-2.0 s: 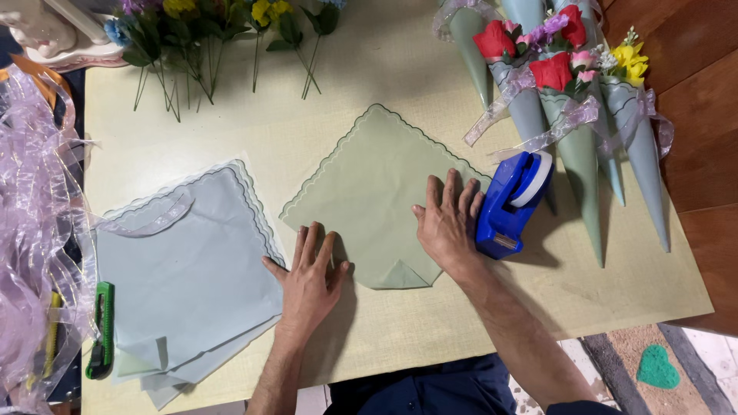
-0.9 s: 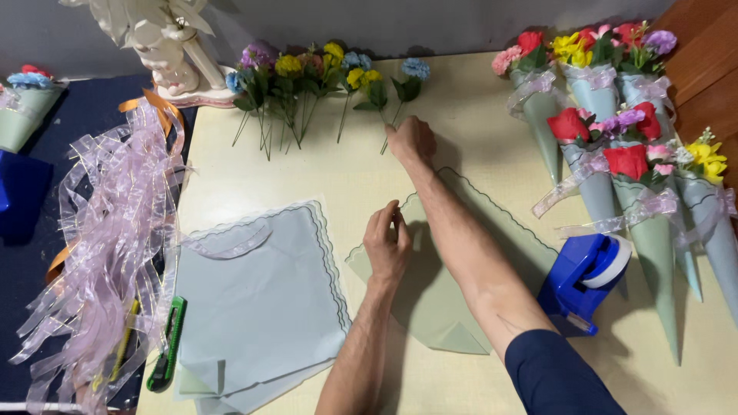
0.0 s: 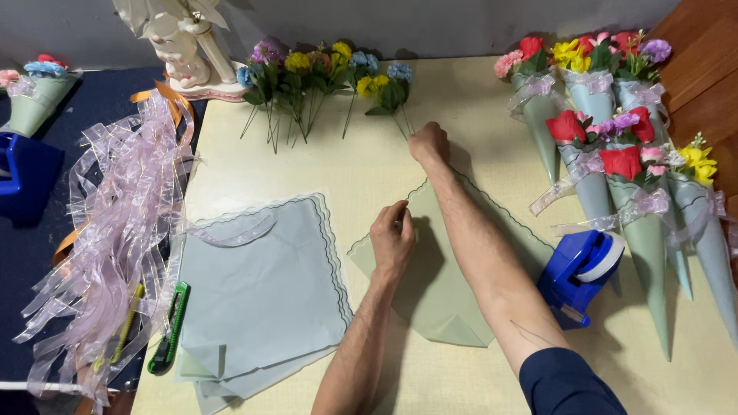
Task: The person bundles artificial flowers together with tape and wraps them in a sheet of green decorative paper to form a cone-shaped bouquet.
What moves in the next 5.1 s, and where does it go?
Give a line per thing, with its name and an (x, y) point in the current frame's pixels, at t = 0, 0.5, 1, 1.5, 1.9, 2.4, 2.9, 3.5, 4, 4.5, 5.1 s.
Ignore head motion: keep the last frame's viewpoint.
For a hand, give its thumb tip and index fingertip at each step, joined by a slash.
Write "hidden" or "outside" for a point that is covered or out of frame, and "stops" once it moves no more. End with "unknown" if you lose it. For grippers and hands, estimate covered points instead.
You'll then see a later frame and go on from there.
bunch of blue and purple artificial flowers: (397, 93) (432, 66) (268, 140) (249, 168) (250, 166) (255, 163) (313, 132) (466, 169) (455, 167) (457, 165) (430, 163)
left hand: (407, 212)/(407, 204) (396, 201)/(399, 194) (325, 178)/(320, 171) (299, 193)/(297, 189) (300, 192)/(299, 187) (303, 192)/(303, 187) (355, 183)/(355, 177) (480, 234)/(476, 228) (472, 230)/(468, 224) (479, 228)/(474, 221) (469, 222)/(469, 222)
right hand: (415, 138)/(417, 144) (428, 123)/(424, 125) (336, 187)/(333, 191) (278, 123)/(270, 118) (269, 122)/(254, 118) (298, 77)/(299, 67) (445, 167)/(449, 163) (471, 242)/(476, 233) (467, 253)/(468, 242) (471, 265)/(469, 262) (486, 268)/(473, 264)

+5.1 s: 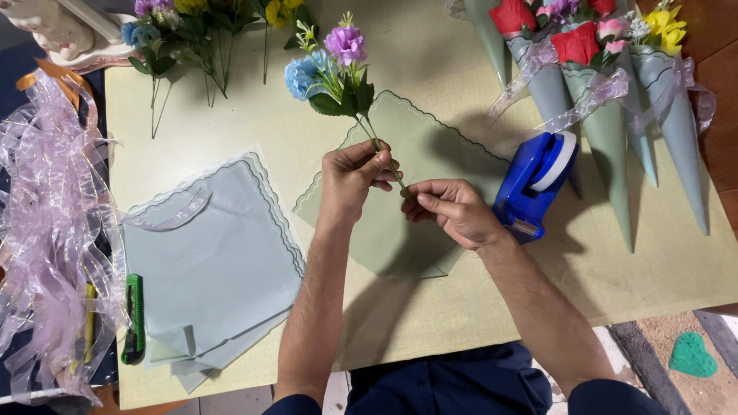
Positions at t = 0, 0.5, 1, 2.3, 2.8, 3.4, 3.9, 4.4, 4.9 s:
bunch of blue and purple artificial flowers: (340, 90) (357, 91) (358, 96) (373, 116) (374, 114) (379, 115) (381, 115) stops
left hand: (389, 151)/(390, 151) (402, 159)/(401, 157) (400, 160)/(398, 155) (403, 162)/(401, 172) (406, 163)/(402, 172) (410, 164)/(404, 175) (411, 164)/(406, 177) stops
right hand: (417, 198)/(405, 196) (409, 199)/(408, 197) (406, 207)/(409, 203) (545, 204)/(542, 204) (532, 205)/(531, 211) (518, 245)/(513, 252) (516, 244)/(514, 260) (512, 244)/(510, 263) (496, 255)/(494, 275)

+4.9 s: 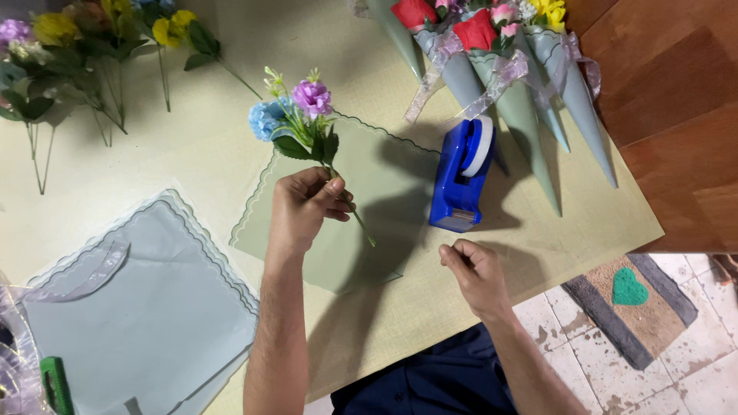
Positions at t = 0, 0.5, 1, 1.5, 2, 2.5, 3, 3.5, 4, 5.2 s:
bunch of blue and purple artificial flowers: (303, 131) (323, 135) (322, 138) (325, 135) (325, 127) (308, 129) (307, 134) (308, 138) (279, 129) (303, 130)
left hand: (343, 178)/(343, 188) (357, 192)/(357, 200) (359, 193)/(362, 198) (359, 194)/(363, 198) (351, 189)/(357, 202) (346, 189)/(344, 204) (350, 193)/(349, 208) (359, 203)/(353, 206) (341, 188)/(333, 198) (352, 192)/(352, 198)
right hand: (442, 247)/(444, 267) (362, 244)/(387, 248) (357, 227)/(386, 236) (356, 221)/(391, 224) (360, 219)/(386, 226) (359, 233)/(385, 239) (352, 219)/(388, 229) (359, 219)/(393, 223) (405, 195)/(413, 184) (366, 226)/(365, 222)

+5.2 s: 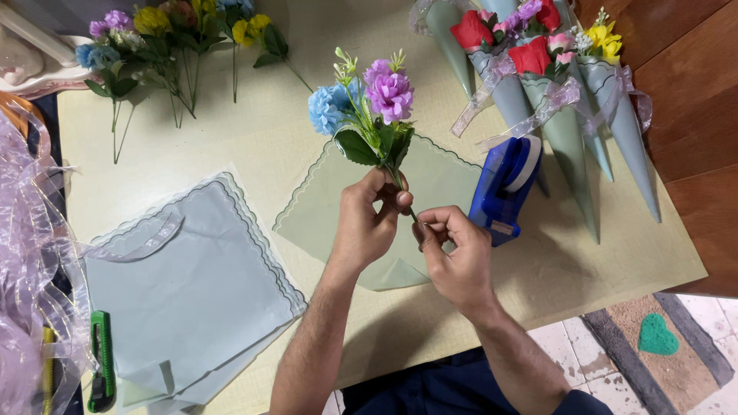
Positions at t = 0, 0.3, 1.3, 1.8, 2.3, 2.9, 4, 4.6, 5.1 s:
bunch of blue and purple artificial flowers: (371, 129) (353, 127) (350, 160) (357, 172) (343, 143) (340, 136) (349, 142) stops
left hand: (408, 192)/(408, 197) (403, 188)/(401, 195) (413, 194)/(415, 201) (408, 199)/(416, 206) (412, 197)/(410, 205) (412, 192)/(409, 199) (415, 205)/(411, 214) (412, 199)/(406, 205) (412, 192)/(410, 195)
right hand: (417, 225)/(417, 220) (404, 230)/(415, 218) (424, 203)/(420, 212) (419, 211)/(411, 209) (446, 212)/(439, 203) (428, 218)/(428, 218) (423, 228)/(424, 229) (417, 231)/(406, 220) (418, 226)/(422, 224)

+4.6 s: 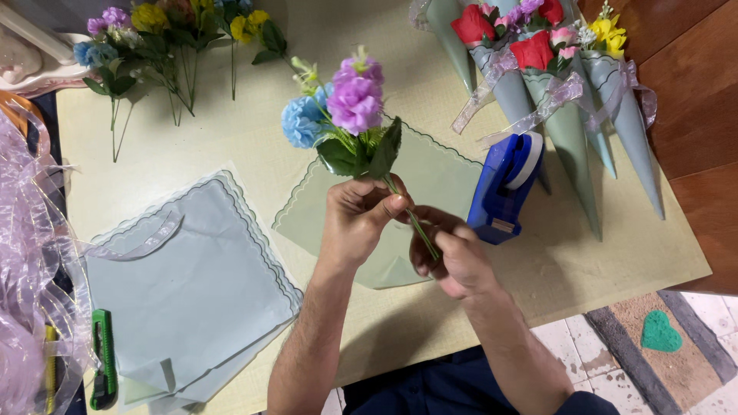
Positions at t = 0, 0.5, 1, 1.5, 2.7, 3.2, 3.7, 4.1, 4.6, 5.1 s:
bunch of blue and purple artificial flowers: (349, 131) (346, 136) (362, 151) (351, 135) (369, 142) (353, 138) (322, 147) (349, 156) (347, 138) (386, 118)
left hand: (410, 198)/(405, 204) (410, 190)/(409, 193) (423, 201)/(421, 210) (415, 196)/(413, 199) (425, 208)/(423, 210) (418, 194)/(417, 194) (397, 196)/(402, 202) (412, 203)/(417, 206) (414, 197)/(416, 200) (417, 192)/(418, 186)
right hand: (415, 230)/(405, 218) (416, 225)/(420, 223) (426, 222)/(417, 224) (431, 247)/(440, 236) (432, 240)/(425, 252) (405, 239)/(432, 231) (460, 234)/(450, 234) (432, 232)/(427, 241) (469, 238)/(457, 223) (411, 233)/(411, 242)

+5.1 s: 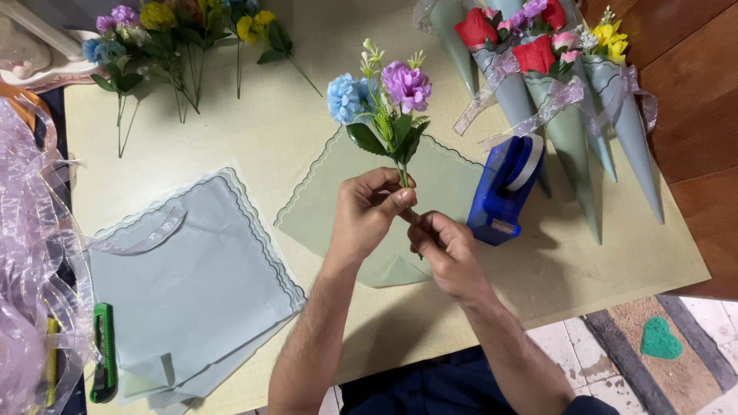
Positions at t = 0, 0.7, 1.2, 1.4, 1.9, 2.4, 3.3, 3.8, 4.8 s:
bunch of blue and purple artificial flowers: (386, 118) (355, 131) (368, 126) (365, 121) (359, 121) (358, 121) (367, 125) stops
left hand: (416, 191)/(417, 185) (373, 174)/(368, 168) (377, 172)/(364, 177) (373, 165)/(363, 175) (370, 173)/(362, 177) (370, 175)/(362, 177) (377, 178)/(364, 182) stops
right hand: (410, 231)/(410, 240) (385, 207)/(382, 191) (392, 210)/(385, 193) (386, 200)/(382, 180) (391, 200)/(384, 194) (389, 203)/(386, 197) (392, 207)/(386, 196) (390, 204)/(385, 194) (508, 209)/(507, 209)

